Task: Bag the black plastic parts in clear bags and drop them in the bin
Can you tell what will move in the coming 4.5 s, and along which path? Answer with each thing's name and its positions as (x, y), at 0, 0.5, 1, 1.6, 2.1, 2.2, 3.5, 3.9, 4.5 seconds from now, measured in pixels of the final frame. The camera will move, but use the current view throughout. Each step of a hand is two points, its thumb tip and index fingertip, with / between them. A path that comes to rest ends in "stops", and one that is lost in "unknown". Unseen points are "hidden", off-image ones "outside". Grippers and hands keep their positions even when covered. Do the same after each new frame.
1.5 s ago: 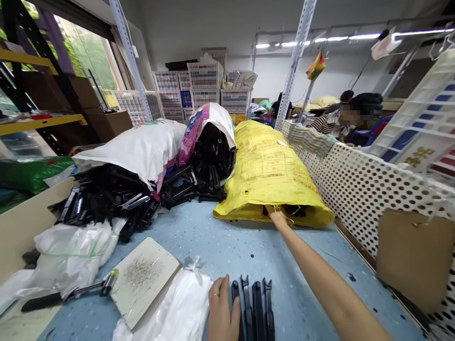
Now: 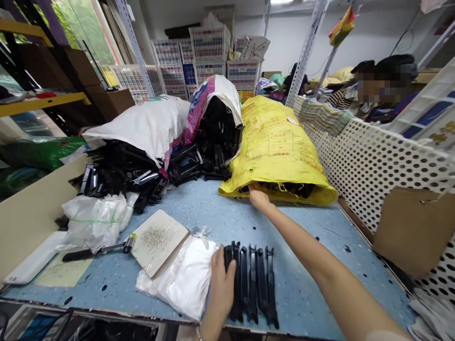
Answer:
black plastic part: (267, 284) (267, 284) (267, 284) (267, 284) (267, 284) (267, 284) (291, 269) (291, 273) (291, 273)
black plastic part: (232, 279) (256, 270) stops
black plastic part: hidden (242, 228) (231, 265) (205, 285) (240, 270) stops
black plastic part: hidden hidden hidden hidden (266, 202) (257, 216) (228, 268) (223, 285) (231, 271)
left hand: (231, 260)/(223, 247) (242, 249)/(229, 231) unknown
right hand: (245, 193)/(244, 189) (249, 237)/(244, 228) (247, 244)/(242, 254) (254, 218)/(253, 215) (272, 214)/(268, 208) (270, 234)/(266, 220) (277, 264)/(274, 249) (235, 327)/(233, 293) (238, 292)/(233, 286)

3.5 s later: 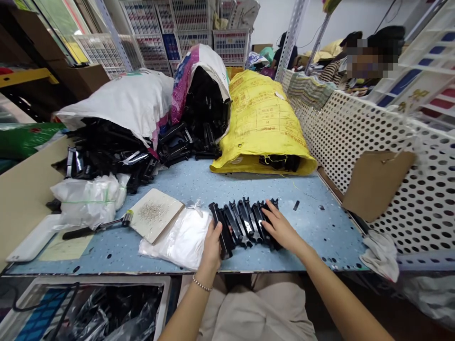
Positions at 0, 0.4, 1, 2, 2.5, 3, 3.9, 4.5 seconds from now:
black plastic part: (235, 224) (235, 224) (235, 224) (235, 224) (235, 224) (214, 224) (196, 227) (199, 227)
black plastic part: (221, 229) (217, 240) (223, 229) (202, 245) outside hidden hidden hidden
clear plastic bag: hidden hidden (189, 236) (193, 235) outside hidden hidden hidden
left hand: (220, 223)/(219, 216) (214, 244)/(210, 231) (190, 237)/(189, 244) (185, 264)/(200, 235) outside (162, 314)/(162, 323) (185, 242)/(186, 244) (189, 239)/(192, 241)
right hand: (264, 223)/(261, 213) (227, 267)/(226, 246) (230, 243)/(225, 241) (211, 243)/(201, 259) (222, 238)/(207, 233) (227, 221)/(219, 216) (204, 235)/(201, 235) (206, 235)/(203, 237)

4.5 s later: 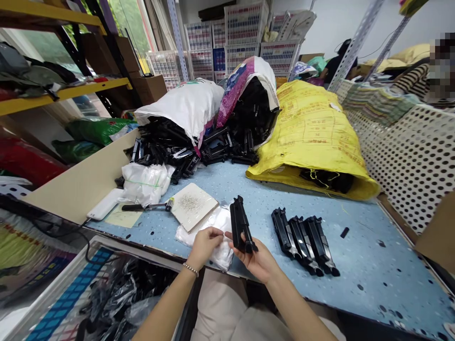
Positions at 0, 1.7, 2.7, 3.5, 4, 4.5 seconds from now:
black plastic part: (304, 244) (304, 244) (304, 244) (304, 244) (304, 244) (273, 239)
black plastic part: (285, 233) (257, 222) (244, 209) (230, 248) hidden hidden
left hand: (222, 236)/(223, 239) (197, 296)/(196, 307) (222, 233)/(218, 239) (209, 245)/(223, 224) unknown
right hand: (242, 236)/(237, 237) (268, 223)/(262, 218) (244, 226)/(243, 225) (238, 262)/(229, 266) (255, 268)/(242, 259) (281, 237)/(273, 233)

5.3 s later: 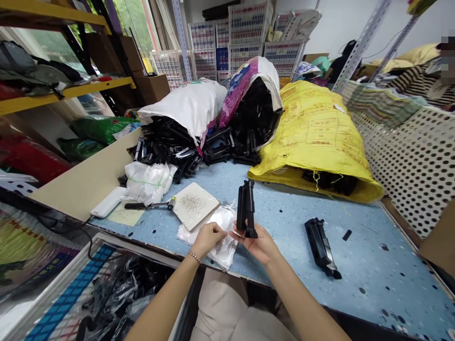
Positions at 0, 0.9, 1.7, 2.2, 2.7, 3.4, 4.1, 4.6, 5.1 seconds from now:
black plastic part: (322, 248) (322, 248) (322, 248) (322, 248) (322, 248) (322, 248) (321, 252) (286, 232) (254, 210)
black plastic part: (247, 209) (255, 211) (247, 210) (236, 251) (227, 248) (236, 257) hidden hidden hidden
clear plastic bag: (220, 237) (223, 235) (223, 236) (225, 235) (224, 240) (235, 246) hidden hidden hidden
left hand: (227, 233)/(221, 238) (219, 235)/(223, 232) (214, 232)/(220, 235) (210, 238)/(219, 218) (230, 295)/(248, 267) (238, 290)/(247, 274) unknown
right hand: (247, 222)/(242, 224) (253, 227)/(252, 226) (243, 223)/(243, 223) (247, 262)/(236, 266) (231, 266)/(230, 260) (251, 252)/(258, 241) (318, 236)/(308, 240) (295, 243)/(288, 236) (255, 222)/(251, 225)

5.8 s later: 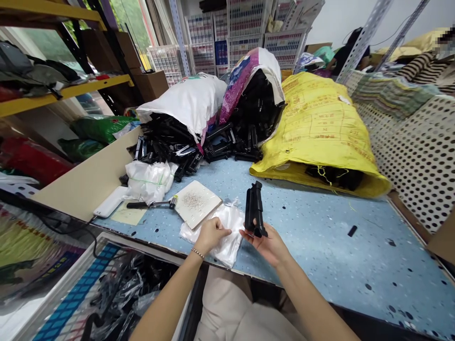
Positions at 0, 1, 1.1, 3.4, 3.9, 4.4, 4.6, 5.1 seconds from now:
black plastic part: (255, 209) (256, 223) (243, 237) hidden hidden hidden hidden hidden
yellow woven sack: (318, 136) (318, 136) (318, 136) (323, 130) (332, 127) (336, 132) (336, 138) (336, 138)
black plastic part: hidden hidden hidden hidden hidden (304, 198) (304, 198) (319, 243)
left hand: (230, 231)/(221, 233) (214, 233)/(223, 220) (217, 235)/(223, 219) (279, 179)/(273, 160) (292, 162)/(294, 166) (278, 174)/(280, 175) (293, 192)/(301, 180) (328, 233)/(321, 227)
right hand: (255, 221)/(251, 223) (254, 235)/(244, 235) (253, 249)/(238, 248) unknown

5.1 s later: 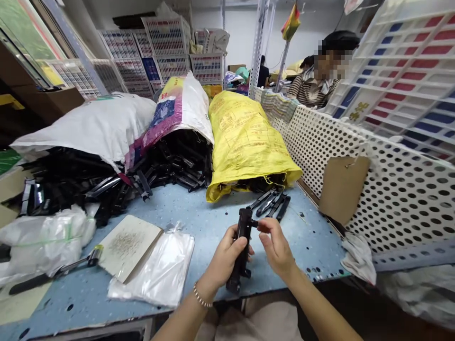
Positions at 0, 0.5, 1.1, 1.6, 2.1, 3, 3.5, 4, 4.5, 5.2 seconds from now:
black plastic part: (241, 248) (203, 263) (217, 268) (202, 256) stops
black plastic part: (279, 207) (279, 207) (289, 210) (237, 273) (212, 262) (244, 273) stops
black plastic part: (264, 201) (264, 201) (264, 201) (264, 201) (264, 201) (238, 231) (227, 244) (187, 262) (211, 270) (211, 270)
black plastic part: hidden hidden hidden hidden hidden hidden hidden hidden (252, 213) (205, 253)
left hand: (244, 237)/(246, 228) (210, 246)/(213, 246) (217, 255)/(217, 237) (242, 257)/(229, 230) (215, 244)/(211, 228) (220, 231)/(232, 231) (229, 248)/(217, 228) (190, 244)/(190, 238) (214, 243)/(211, 230) (212, 234)/(210, 226)
right hand: (262, 238)/(258, 229) (223, 280)/(222, 278) (291, 216)/(290, 209) (246, 248)/(244, 239) (223, 297)/(222, 285) (254, 246)/(242, 242) (237, 237)/(232, 245) (241, 211)/(241, 212) (260, 232)/(255, 220) (222, 273)/(221, 266)

